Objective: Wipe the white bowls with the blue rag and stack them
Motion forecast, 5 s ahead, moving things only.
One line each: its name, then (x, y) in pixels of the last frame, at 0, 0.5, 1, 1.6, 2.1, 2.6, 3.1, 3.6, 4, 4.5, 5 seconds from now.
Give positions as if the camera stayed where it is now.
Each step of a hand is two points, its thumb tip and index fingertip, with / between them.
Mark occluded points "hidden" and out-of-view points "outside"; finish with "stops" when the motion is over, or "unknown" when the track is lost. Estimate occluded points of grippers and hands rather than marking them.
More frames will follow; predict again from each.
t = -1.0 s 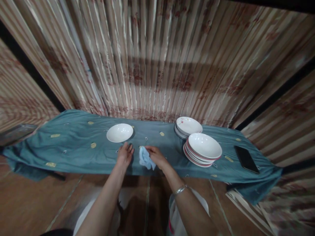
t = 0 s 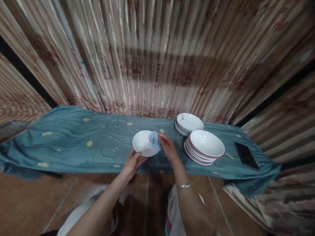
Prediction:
white bowl with red pattern: (146, 143) (152, 142) (153, 141) (154, 142) (154, 142) (154, 142) stops
light blue rag: (154, 140) (149, 146) (146, 135) (154, 144) (148, 138) (154, 141) (149, 144) (148, 142) (147, 136) (153, 131) (160, 143)
left hand: (142, 152)/(139, 145) (147, 149)/(142, 142) (147, 147)/(142, 139) (148, 146)/(143, 139) (147, 147)/(143, 139) (148, 147)/(143, 139) (148, 147)/(144, 139) (148, 147)/(144, 139) (148, 147)/(144, 139) (151, 150)/(145, 140) (151, 151)/(145, 140)
right hand: (157, 138)/(154, 137) (153, 148)/(148, 143) (148, 142)/(142, 133) (155, 147)/(150, 148) (148, 140)/(145, 136) (155, 145)/(151, 142) (149, 143)/(146, 141) (146, 144)/(146, 138) (148, 141)/(145, 137) (153, 134)/(149, 128) (163, 139)/(161, 138)

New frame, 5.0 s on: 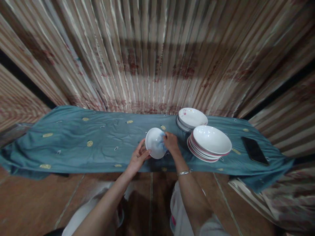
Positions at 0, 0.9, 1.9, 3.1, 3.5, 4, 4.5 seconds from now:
white bowl with red pattern: (156, 143) (154, 150) (145, 139) (148, 144) stops
light blue rag: (161, 140) (157, 141) (158, 151) (147, 141) (147, 141) (147, 152) (143, 141)
left hand: (152, 150)/(145, 139) (149, 151)/(149, 147) (141, 144)/(138, 140) (145, 146)/(144, 145) (145, 146)/(140, 139) stops
right hand: (164, 136)/(162, 135) (159, 136)/(156, 134) (156, 141)/(155, 146) (152, 144)/(148, 137) (150, 149)/(143, 143) (150, 155)/(144, 157) (143, 143)/(141, 133)

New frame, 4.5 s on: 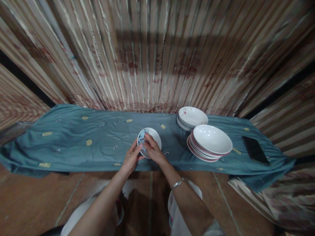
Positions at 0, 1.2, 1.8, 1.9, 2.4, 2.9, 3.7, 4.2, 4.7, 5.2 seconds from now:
light blue rag: (143, 140) (143, 140) (152, 147) (149, 150) (143, 142) (155, 135) (147, 155) (141, 144) (145, 135) (147, 154)
left hand: (143, 144)/(140, 138) (144, 145)/(140, 137) (144, 145)/(137, 137) (144, 145)/(138, 137) (144, 145)/(140, 137) (144, 149)/(139, 139) (142, 146)/(140, 139) (145, 149)/(142, 139) (149, 154)/(142, 139) (144, 153)/(141, 141)
right hand: (143, 142)/(141, 132) (142, 144)/(140, 136) (153, 151)/(147, 152) (150, 153)/(145, 155) (142, 144)/(139, 137) (155, 144)/(151, 134) (147, 155)/(142, 157) (142, 145)/(138, 139) (146, 140)/(142, 132) (145, 155)/(142, 153)

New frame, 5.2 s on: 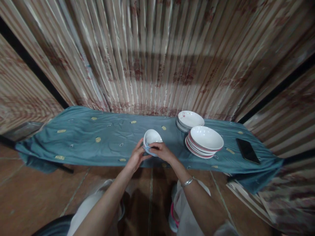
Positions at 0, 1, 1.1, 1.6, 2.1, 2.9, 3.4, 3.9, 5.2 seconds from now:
white bowl with red pattern: (153, 141) (153, 142) (153, 142) (154, 142) (154, 143) (154, 142) (154, 142) (154, 141) (151, 133)
light blue rag: (150, 150) (156, 145) (155, 149) (152, 146) (154, 136) (156, 151) (152, 151) (150, 146) (144, 132)
left hand: (148, 148)/(144, 138) (150, 148)/(144, 138) (150, 148)/(144, 138) (150, 147)/(145, 137) (151, 148)/(145, 138) (151, 147)/(144, 138) (147, 143)/(144, 138) (146, 144)/(145, 139) (147, 138)/(145, 137)
right hand: (149, 150)/(146, 149) (156, 150)/(150, 146) (156, 151)/(150, 150) (149, 143)/(145, 139) (154, 139)/(153, 131) (158, 154)/(153, 154) (149, 148)/(146, 144) (149, 148)/(145, 144) (145, 142)/(142, 134)

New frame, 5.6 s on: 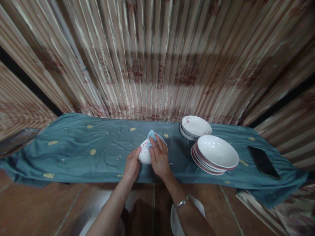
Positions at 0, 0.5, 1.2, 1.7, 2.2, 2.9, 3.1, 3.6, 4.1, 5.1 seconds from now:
white bowl with red pattern: (149, 149) (146, 148) (142, 147) (141, 145) (149, 144) (145, 146) (142, 147) (141, 144) (150, 146) (144, 146)
light blue rag: (152, 137) (157, 144) (150, 155) (144, 154) (147, 146) (154, 158) (152, 153) (144, 151) (145, 140) (150, 162)
left hand: (142, 147)/(145, 148) (135, 145)/(139, 145) (132, 146)/(137, 141) (133, 146)/(139, 144) (135, 144)/(145, 146) (134, 145)/(139, 141) (131, 146)/(136, 141) (131, 148)/(140, 144) (139, 146)/(145, 146) (133, 146)/(139, 141)
right hand: (151, 149)/(149, 138) (159, 143)/(157, 138) (146, 157)/(153, 148) (140, 168)/(136, 155) (143, 160)/(138, 149) (157, 144)/(155, 139) (150, 151)/(154, 144) (138, 168)/(137, 154) (142, 152)/(139, 140) (156, 144)/(155, 141)

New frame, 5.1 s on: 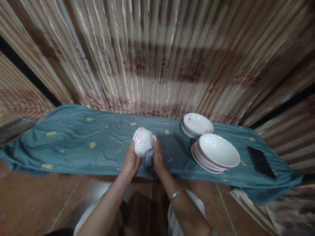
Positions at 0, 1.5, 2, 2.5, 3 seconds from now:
light blue rag: (150, 157) (153, 140) (149, 144) (151, 137) (153, 150)
right hand: (157, 140)/(155, 136) (148, 151)/(151, 138) (149, 156)/(147, 143) (151, 146)/(150, 135) (155, 143)/(156, 134)

